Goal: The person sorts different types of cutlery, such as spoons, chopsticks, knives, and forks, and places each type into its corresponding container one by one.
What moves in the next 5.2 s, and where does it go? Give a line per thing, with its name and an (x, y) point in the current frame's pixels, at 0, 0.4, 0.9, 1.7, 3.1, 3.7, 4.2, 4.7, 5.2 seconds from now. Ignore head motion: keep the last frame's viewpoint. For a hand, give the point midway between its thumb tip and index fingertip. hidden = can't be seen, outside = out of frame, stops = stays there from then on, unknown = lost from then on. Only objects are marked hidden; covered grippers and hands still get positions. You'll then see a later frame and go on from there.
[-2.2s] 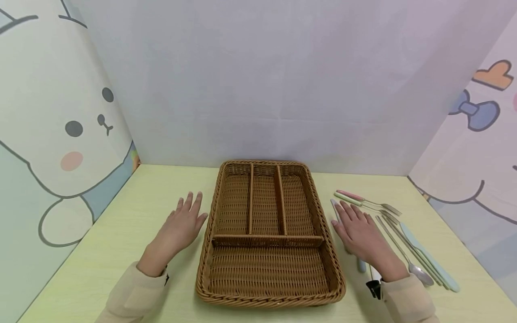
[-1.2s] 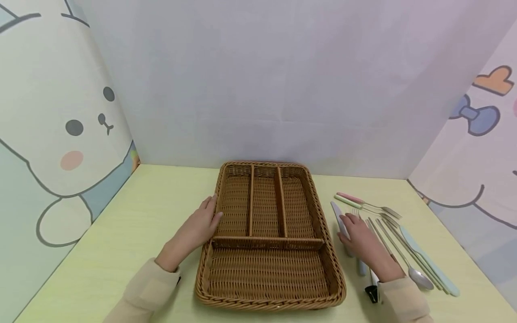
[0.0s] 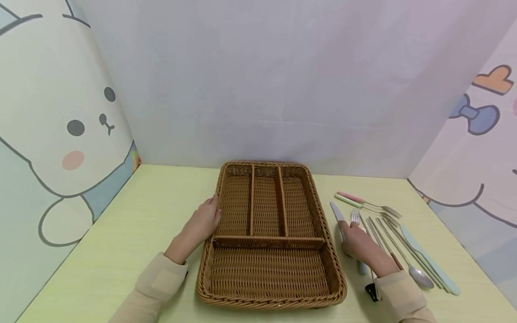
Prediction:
pale blue-gray knife: (340, 222) (340, 224) (341, 224) (336, 211) (300, 208) (298, 212) (298, 213) stops
right hand: (345, 237) (345, 239) (344, 236) (340, 216) (306, 222) (302, 225) (305, 229) (308, 221) (320, 215)

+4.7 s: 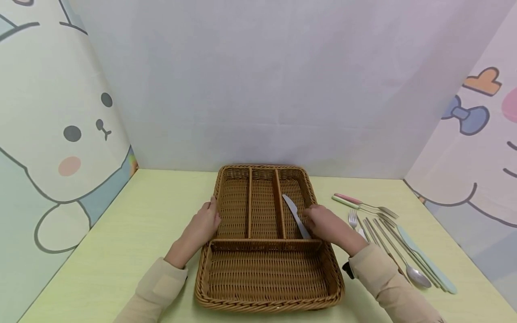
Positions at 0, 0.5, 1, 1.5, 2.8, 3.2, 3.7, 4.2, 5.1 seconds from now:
fork with light blue handle: (354, 224) (354, 224) (354, 224) (354, 224) (355, 241) (353, 240) (352, 240) (353, 238) (335, 228)
right hand: (306, 222) (318, 217) (339, 223) (353, 237) (356, 245) (355, 247) (354, 247) (354, 244) (344, 240)

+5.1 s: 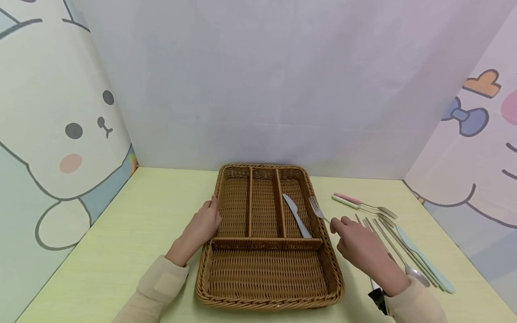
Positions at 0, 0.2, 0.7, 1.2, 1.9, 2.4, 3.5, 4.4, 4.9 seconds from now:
fork with light blue handle: (335, 227) (329, 229) (309, 243) (289, 268) (280, 278) (278, 284) stops
right hand: (343, 240) (336, 242) (318, 255) (299, 279) (286, 291) (286, 291) (301, 265) (344, 250) (363, 264)

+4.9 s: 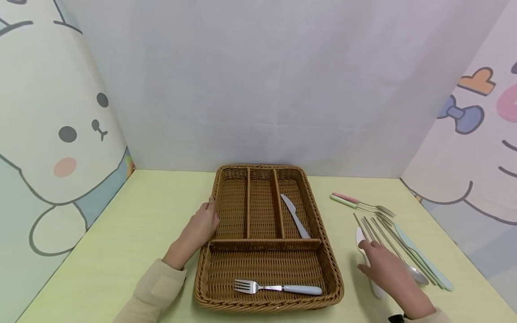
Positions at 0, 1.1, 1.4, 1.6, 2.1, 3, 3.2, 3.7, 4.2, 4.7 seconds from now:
white knife: (367, 259) (367, 259) (366, 258) (367, 257) (363, 249) (336, 225) (326, 219) (311, 215) (305, 216) (298, 215)
right hand: (362, 264) (372, 267) (374, 267) (374, 265) (368, 256) (340, 231) (330, 226) (316, 222) (308, 221) (301, 223)

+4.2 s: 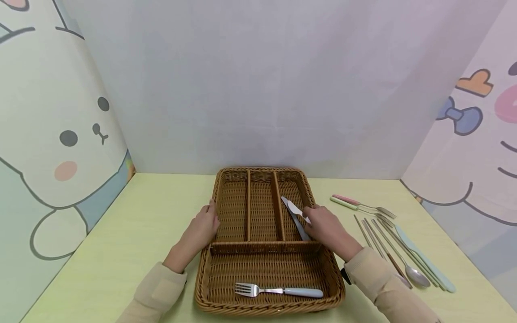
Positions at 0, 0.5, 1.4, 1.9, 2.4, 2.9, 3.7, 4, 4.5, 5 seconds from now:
metal chopstick with brown handle: (370, 246) (370, 246) (370, 246) (370, 246) (370, 246) (370, 246) (370, 245) (368, 243) (363, 237) (354, 228)
right hand: (308, 223) (302, 225) (304, 226) (314, 218) (340, 220) (360, 232) (372, 240) (372, 241) (370, 235) (358, 229)

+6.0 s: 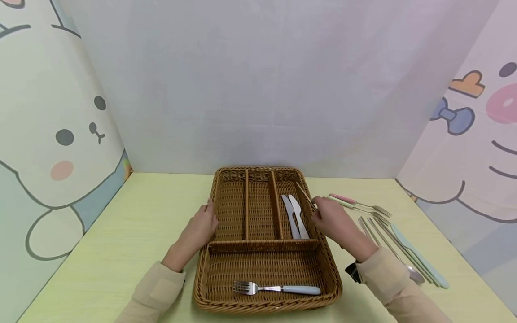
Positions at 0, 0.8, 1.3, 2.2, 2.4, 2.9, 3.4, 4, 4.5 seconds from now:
metal chopstick with brown handle: (316, 209) (284, 205) (271, 207) (266, 209) (265, 211) (265, 211) (266, 218) stops
right hand: (317, 210) (281, 210) (268, 213) (264, 221) (265, 224) (264, 223) (266, 210) (294, 204) (325, 209)

